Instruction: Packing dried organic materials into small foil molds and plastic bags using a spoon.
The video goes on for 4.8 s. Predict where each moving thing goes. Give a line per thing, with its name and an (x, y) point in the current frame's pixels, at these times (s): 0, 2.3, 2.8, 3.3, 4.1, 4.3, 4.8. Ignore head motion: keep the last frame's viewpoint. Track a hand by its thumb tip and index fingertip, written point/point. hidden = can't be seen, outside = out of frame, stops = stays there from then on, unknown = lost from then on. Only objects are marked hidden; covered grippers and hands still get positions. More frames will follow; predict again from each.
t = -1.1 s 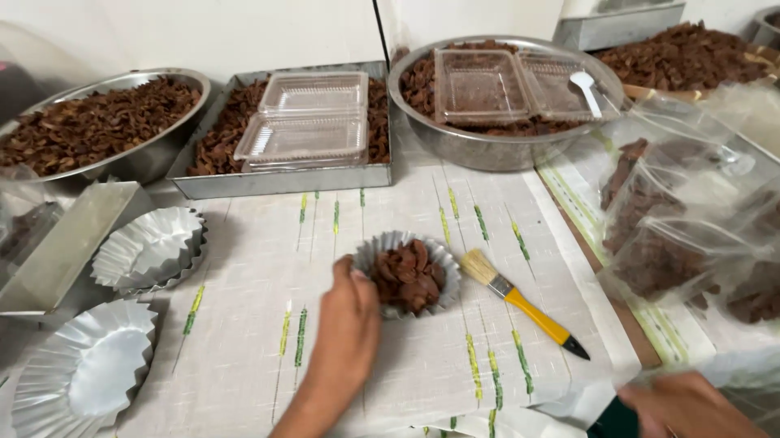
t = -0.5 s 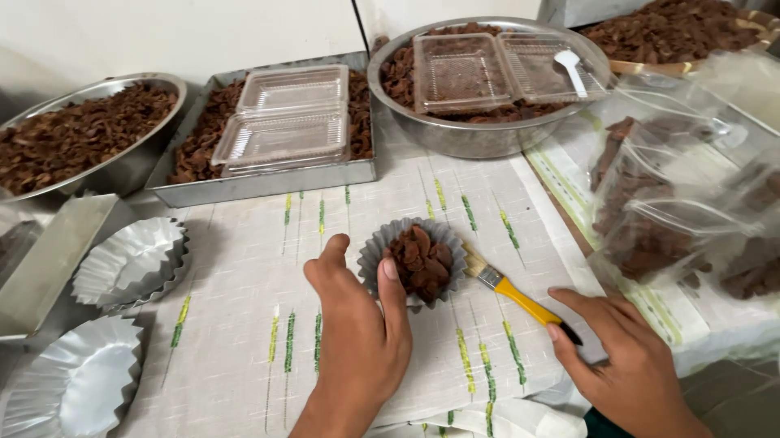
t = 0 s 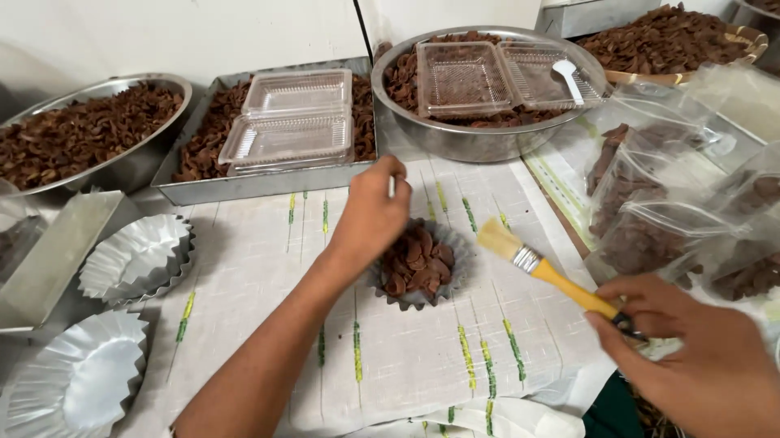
small fluted metal mold with dried brown pieces: (418, 263) (403, 227) (403, 227) (411, 236) stops
yellow-handled paintbrush: (558, 280) (457, 89) stops
white plastic spoon: (569, 78) hidden hidden hidden (586, 210) (534, 227) (485, 152)
small clear plastic bag: hidden hidden hidden (710, 186) (440, 219) (431, 228) (410, 202)
left hand: (399, 182)/(410, 183) (385, 200)/(391, 201) (386, 201)/(391, 202) (377, 181)/(378, 173) (407, 217)/(419, 208) (408, 227)/(422, 216) (389, 218)/(356, 133)

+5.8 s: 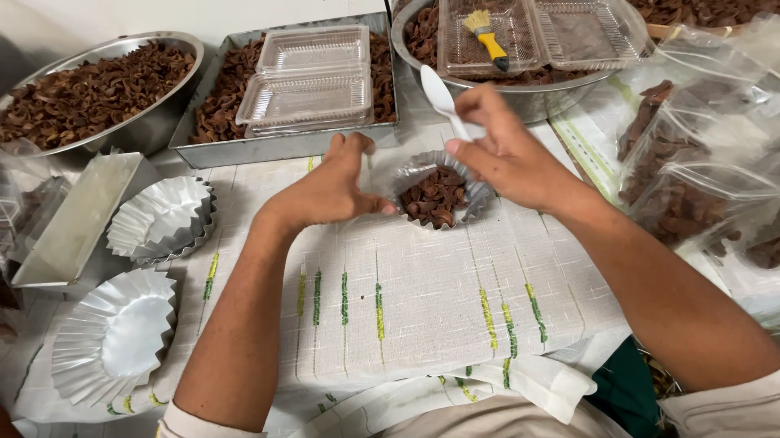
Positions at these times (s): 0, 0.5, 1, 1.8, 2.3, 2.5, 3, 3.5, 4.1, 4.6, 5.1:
white plastic spoon: (451, 112) (455, 153) (470, 140) (473, 146) (471, 161) (471, 160) (466, 150) (446, 145) (475, 158) (464, 169) (466, 162)
left hand: (394, 213)/(375, 151) (386, 207)/(360, 155) (392, 208)/(366, 163) (398, 209)/(369, 163) (401, 211)/(371, 164) (400, 210)/(372, 164) (389, 197)/(359, 154) (403, 215)/(376, 166) (405, 217)/(379, 169) (406, 215)/(379, 169) (400, 204)/(372, 165)
right hand: (458, 144)/(451, 116) (494, 171)/(478, 149) (484, 120)/(486, 111) (482, 125)/(476, 137) (477, 142)/(477, 148) (480, 139)/(480, 144) (501, 119)/(501, 124) (476, 118)/(467, 124) (468, 121)/(475, 146) (467, 143)/(469, 150) (489, 127)/(488, 133)

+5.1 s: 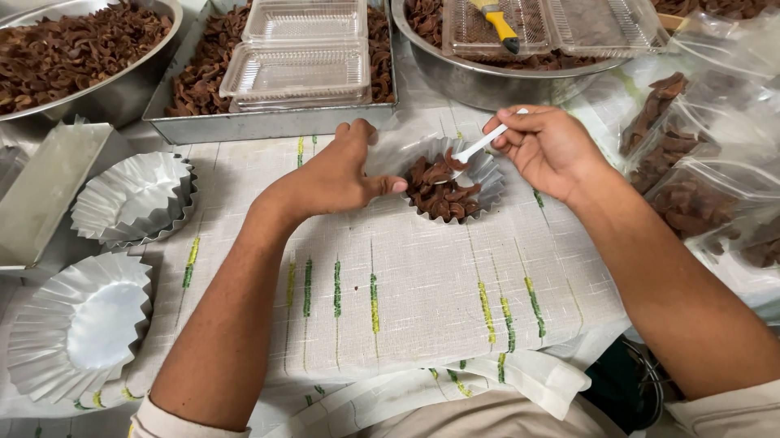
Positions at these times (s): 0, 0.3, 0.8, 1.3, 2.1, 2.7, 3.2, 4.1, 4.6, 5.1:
white plastic spoon: (475, 147) (499, 116) (506, 108) (470, 145) (451, 167) (460, 157) (491, 133) (486, 139) (483, 163) (473, 174)
small clear plastic bag: (397, 153) (402, 156) (406, 162) (408, 164) (403, 161) (393, 163) (389, 159) (394, 161) (393, 163) (399, 169)
left hand: (407, 190)/(376, 147) (412, 199)/(386, 158) (415, 202)/(390, 166) (417, 207)/(388, 154) (418, 207)/(387, 154) (410, 194)/(375, 146) (405, 192)/(369, 143) (404, 202)/(385, 165) (406, 201)/(382, 164) (409, 209)/(391, 166)
right hand: (502, 111)/(500, 117) (534, 81)/(533, 87) (534, 76)/(528, 86) (478, 129)/(476, 130) (460, 167)/(447, 166) (465, 157)/(454, 153) (506, 133)/(494, 127) (494, 144)/(487, 136) (503, 154)/(488, 160) (490, 172)/(463, 171)

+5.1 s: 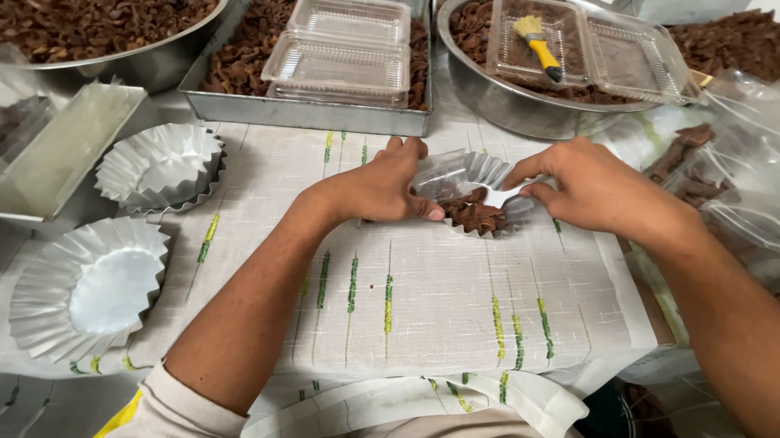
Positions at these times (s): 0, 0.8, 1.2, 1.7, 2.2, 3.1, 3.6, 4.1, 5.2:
white plastic spoon: (508, 193) (508, 188) (527, 163) (522, 156) (524, 169) (476, 145) (490, 150) (461, 155) (536, 160)
small clear plastic bag: (436, 178) (438, 176) (439, 176) (438, 178) (432, 176) (427, 170) (413, 157) (424, 166) (410, 176)
left hand: (443, 218)/(427, 174) (449, 218)/(421, 162) (446, 215)/(425, 173) (445, 215)/(423, 174) (442, 201)/(429, 174) (447, 181)/(446, 152) (421, 143)/(430, 120) (446, 195)/(442, 143) (413, 196)/(409, 174)
right hand: (526, 193)/(498, 188) (517, 191)/(498, 175) (533, 166)/(520, 155) (537, 155)/(522, 148) (541, 170)/(525, 174) (489, 151)/(478, 140) (502, 152)/(486, 148) (483, 158)/(472, 157) (559, 166)/(547, 162)

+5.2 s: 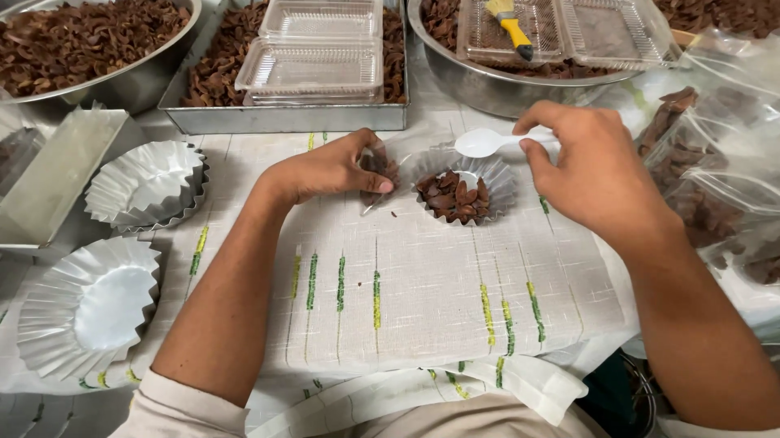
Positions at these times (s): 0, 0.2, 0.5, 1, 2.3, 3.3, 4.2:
white plastic spoon: (506, 141) (531, 130) (496, 173) (472, 189) (491, 118) (484, 195) (517, 170)
small clear plastic bag: (385, 169) (394, 172) (408, 170) (400, 166) (395, 166) (411, 169) (407, 165)
left hand: (389, 189)/(386, 167) (397, 206)/(386, 171) (408, 201)/(392, 169) (406, 186)/(394, 161) (402, 183)/(390, 167) (414, 203)/(397, 171) (411, 196)/(395, 164)
right hand: (529, 145)/(518, 142) (550, 142)/(538, 131) (520, 175)/(503, 169) (489, 187)/(472, 184) (516, 126)/(492, 111) (492, 192)/(472, 194) (531, 174)/(518, 167)

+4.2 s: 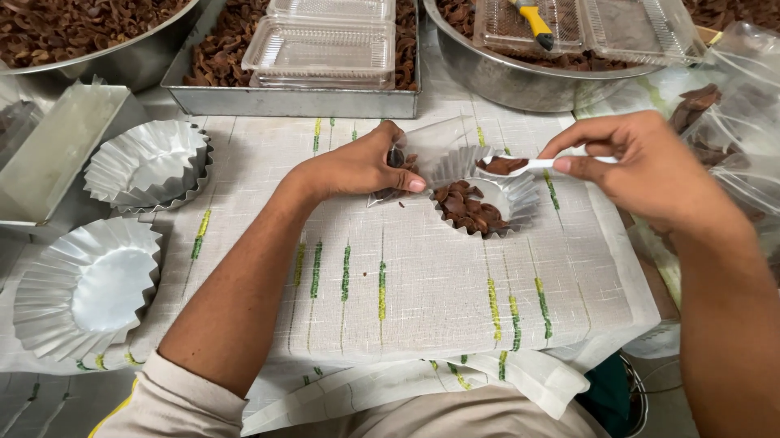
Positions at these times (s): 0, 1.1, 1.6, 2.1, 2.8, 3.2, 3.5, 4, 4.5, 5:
white plastic spoon: (536, 163) (537, 158) (495, 202) (503, 211) (515, 208) (552, 186) (515, 159) (495, 132) (643, 174) (608, 170)
small clear plastic bag: (422, 155) (418, 162) (427, 165) (426, 163) (426, 163) (429, 166) (430, 166) (425, 162) (439, 156) (449, 152)
left hand: (426, 187)/(408, 153) (423, 198)/(409, 157) (432, 198)/(411, 159) (433, 196)/(408, 158) (433, 190)/(410, 155) (435, 189)/(413, 153) (436, 192)/(417, 154) (435, 188)/(414, 155) (440, 161)/(418, 143) (452, 144)/(432, 135)
right hand: (551, 168)/(538, 160) (556, 164)/(540, 155) (518, 207)/(494, 203) (517, 214)/(500, 212) (528, 213)/(517, 205) (567, 188)/(559, 179) (531, 164)/(510, 163) (511, 140)/(491, 133) (602, 166)/(625, 161) (685, 169)/(657, 165)

